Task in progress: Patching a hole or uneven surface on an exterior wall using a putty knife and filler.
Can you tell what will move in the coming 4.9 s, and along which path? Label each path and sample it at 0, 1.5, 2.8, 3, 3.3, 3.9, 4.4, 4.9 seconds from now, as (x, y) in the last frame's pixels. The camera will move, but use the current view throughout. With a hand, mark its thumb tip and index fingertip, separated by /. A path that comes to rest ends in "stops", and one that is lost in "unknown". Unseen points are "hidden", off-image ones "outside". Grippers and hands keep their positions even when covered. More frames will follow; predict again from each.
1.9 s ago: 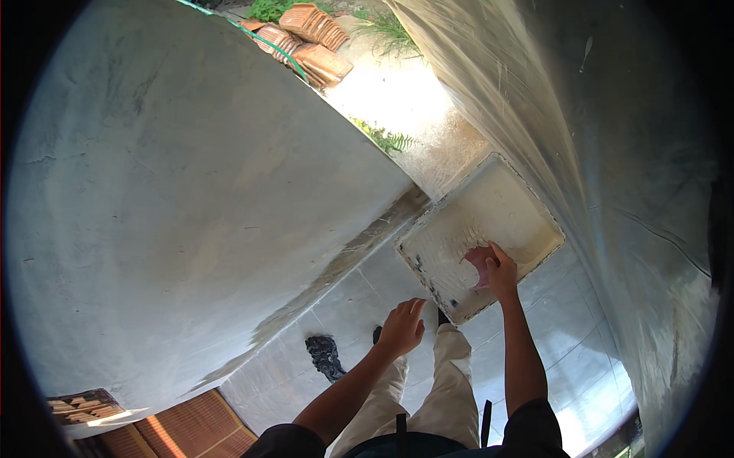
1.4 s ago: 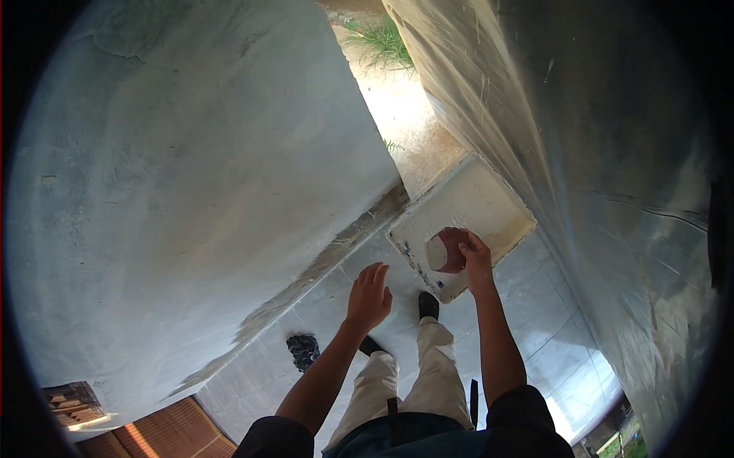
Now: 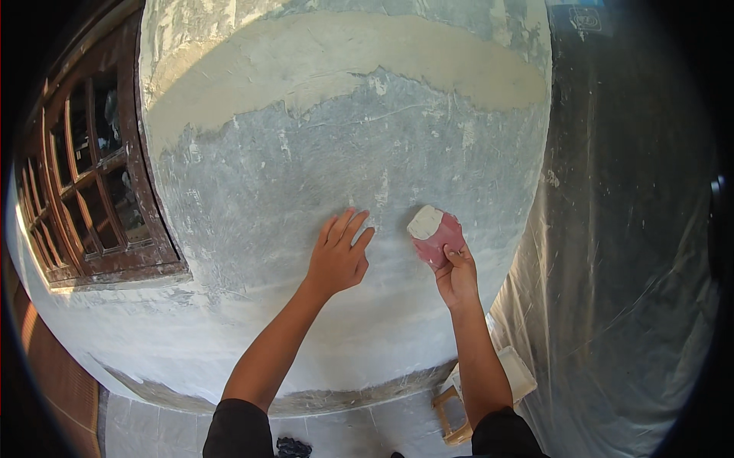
red plastic putty scraper: (435, 236) (373, 110) (413, 103) (400, 92) (381, 79) (368, 63) (412, 53) (396, 64)
left hand: (358, 252)/(369, 232) (331, 144)/(330, 128) (334, 147)/(337, 130) (334, 151)/(343, 134) (332, 162)/(342, 140) (327, 166)/(343, 139) stops
right hand: (445, 246)/(444, 227) (379, 140)/(366, 115) (432, 114)/(422, 95) (421, 91)/(412, 67) (400, 72)/(386, 41) (385, 54)/(372, 24) (428, 52)/(429, 26) (414, 61)/(419, 35)

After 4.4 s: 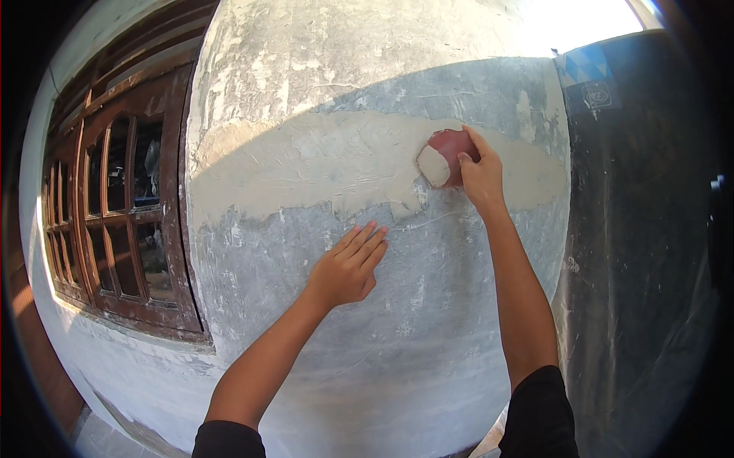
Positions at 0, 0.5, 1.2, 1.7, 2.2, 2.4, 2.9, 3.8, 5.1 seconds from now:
red plastic putty scraper: (446, 157) (432, 169) (461, 171) (465, 179) (437, 182) (462, 179) (442, 180) (463, 188) (464, 186)
right hand: (461, 155)/(462, 128) (448, 166)/(452, 138) (472, 169)/(481, 149) (475, 181)/(487, 161) (453, 181)/(462, 157) (472, 179)/(482, 159) (457, 179)/(466, 157) (474, 189)/(482, 169) (475, 184)/(484, 165)

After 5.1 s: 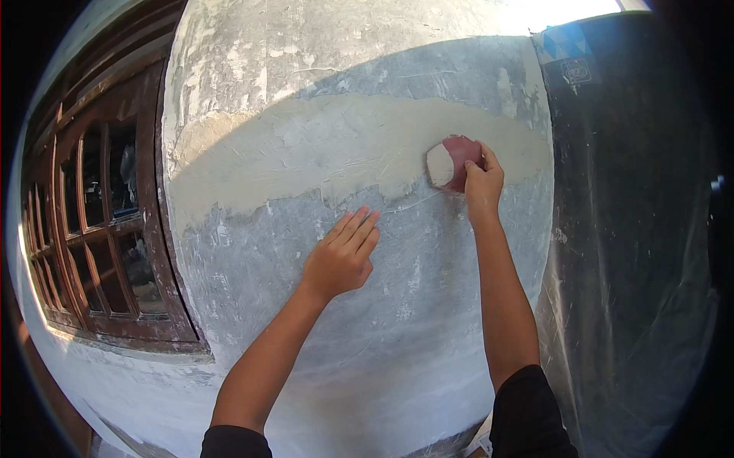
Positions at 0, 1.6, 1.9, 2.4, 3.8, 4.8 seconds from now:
red plastic putty scraper: (453, 164) (476, 214) (506, 289) (517, 366) (535, 442) (528, 429)
left hand: (360, 252)/(374, 232) (367, 260)/(382, 241) (442, 347)/(454, 337) (477, 410)/(486, 403) outside outside
right hand: (464, 161)/(471, 142) (493, 213)/(494, 205) (517, 288)/(517, 282) (527, 363)/(526, 359) (541, 442)/(542, 440) (533, 425)/(532, 422)

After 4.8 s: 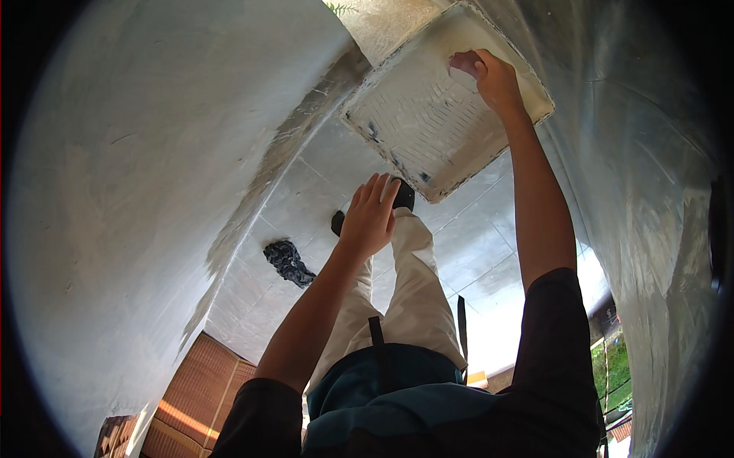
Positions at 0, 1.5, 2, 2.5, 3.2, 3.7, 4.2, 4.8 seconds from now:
red plastic putty scraper: (466, 69) (424, 154) (427, 160) (410, 157) (164, 130) hidden hidden hidden
left hand: (389, 211)/(396, 180) (371, 217)/(374, 185) (362, 225)/(363, 193) (327, 213)/(327, 182) (111, 277)/(78, 271) unknown
right hand: (478, 62)/(472, 53) (433, 144)/(434, 135) (437, 148)/(439, 142) (422, 144)/(422, 139) (169, 112)/(159, 97) unknown

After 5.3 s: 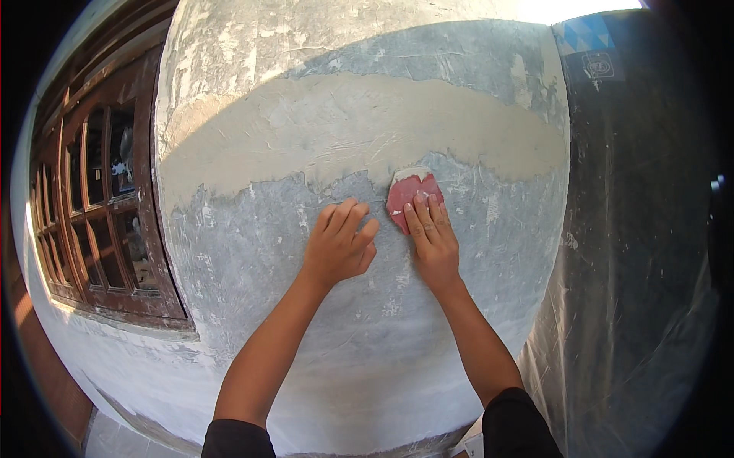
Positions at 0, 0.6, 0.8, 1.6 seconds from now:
red plastic putty scraper: (414, 199) (432, 226) (450, 196) (456, 144)
right hand: (414, 227)/(407, 204) (441, 253)/(430, 232) (471, 209)/(469, 183) (475, 139)/(478, 119)

